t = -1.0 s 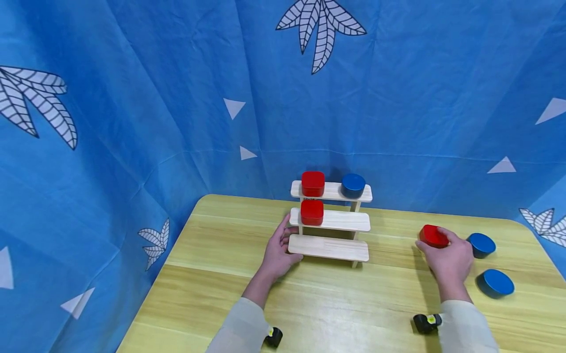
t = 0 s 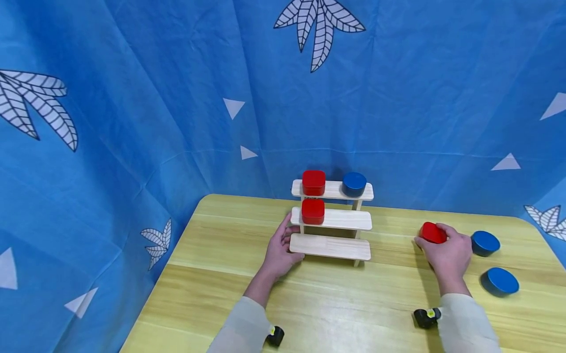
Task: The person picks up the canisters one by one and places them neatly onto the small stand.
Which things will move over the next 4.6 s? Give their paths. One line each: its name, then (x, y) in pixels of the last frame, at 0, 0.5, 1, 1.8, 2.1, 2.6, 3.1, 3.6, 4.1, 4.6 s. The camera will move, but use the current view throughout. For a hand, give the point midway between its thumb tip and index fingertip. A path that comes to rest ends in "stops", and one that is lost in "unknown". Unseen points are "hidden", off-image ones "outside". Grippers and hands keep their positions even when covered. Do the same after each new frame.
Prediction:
red square canister: (432, 233) (432, 236) (432, 237) (425, 227) (422, 225) (416, 223) (405, 221) (391, 219) (378, 218) (371, 215)
right hand: (429, 231) (429, 232) (429, 233) (422, 223) (419, 220) (414, 218) (404, 216) (390, 214) (376, 214) (368, 213)

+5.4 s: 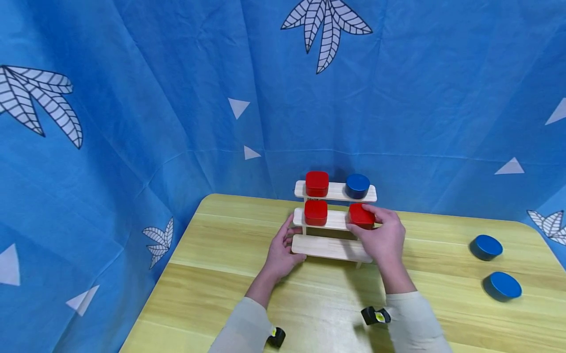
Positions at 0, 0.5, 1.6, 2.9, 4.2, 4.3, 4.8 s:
right hand: (358, 214) (354, 213) (356, 213) (385, 225) (431, 242) (435, 243) (454, 250)

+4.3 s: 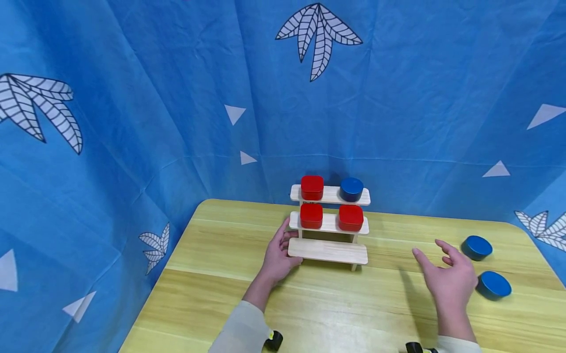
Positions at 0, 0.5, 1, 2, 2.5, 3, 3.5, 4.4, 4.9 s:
blue round canister: (494, 286) (494, 286) (494, 286) (494, 286) (495, 285) (493, 285) (491, 284) (471, 285) (460, 282)
right hand: (427, 243) (446, 250) (464, 257) (491, 272) (491, 277) (490, 280) (486, 278) (466, 274) (456, 271)

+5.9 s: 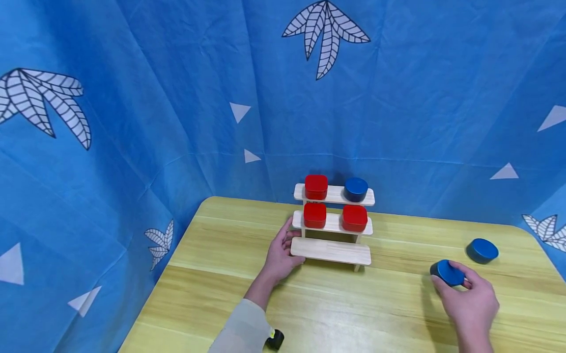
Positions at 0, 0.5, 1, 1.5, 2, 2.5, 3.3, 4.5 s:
blue round canister: (447, 274) (441, 270) (432, 267) (420, 267) (412, 263) (402, 261) (385, 258) (359, 255)
right hand: (444, 267) (437, 265) (426, 263) (414, 262) (405, 259) (396, 257) (380, 256) (355, 253)

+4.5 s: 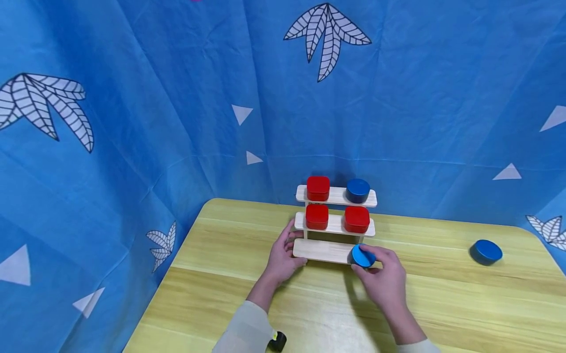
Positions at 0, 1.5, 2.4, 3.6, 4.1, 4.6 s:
blue round canister: (362, 257) (339, 252) (326, 249) (317, 247) stops
right hand: (357, 255) (335, 252) (322, 248) (313, 247) (312, 247) (319, 247)

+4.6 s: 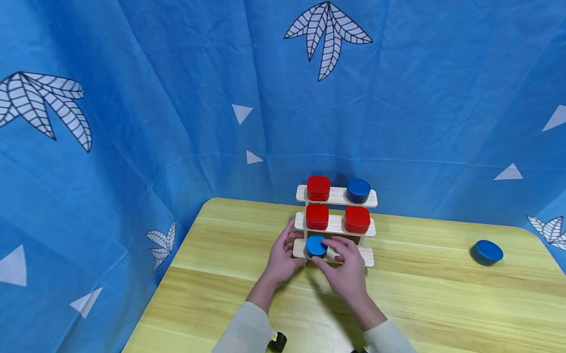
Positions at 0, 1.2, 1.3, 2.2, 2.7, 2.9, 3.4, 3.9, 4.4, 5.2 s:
right hand: (319, 248) (354, 253) (357, 253) (390, 250) (407, 250) (413, 250) (433, 254) (449, 258) (460, 257) (475, 251)

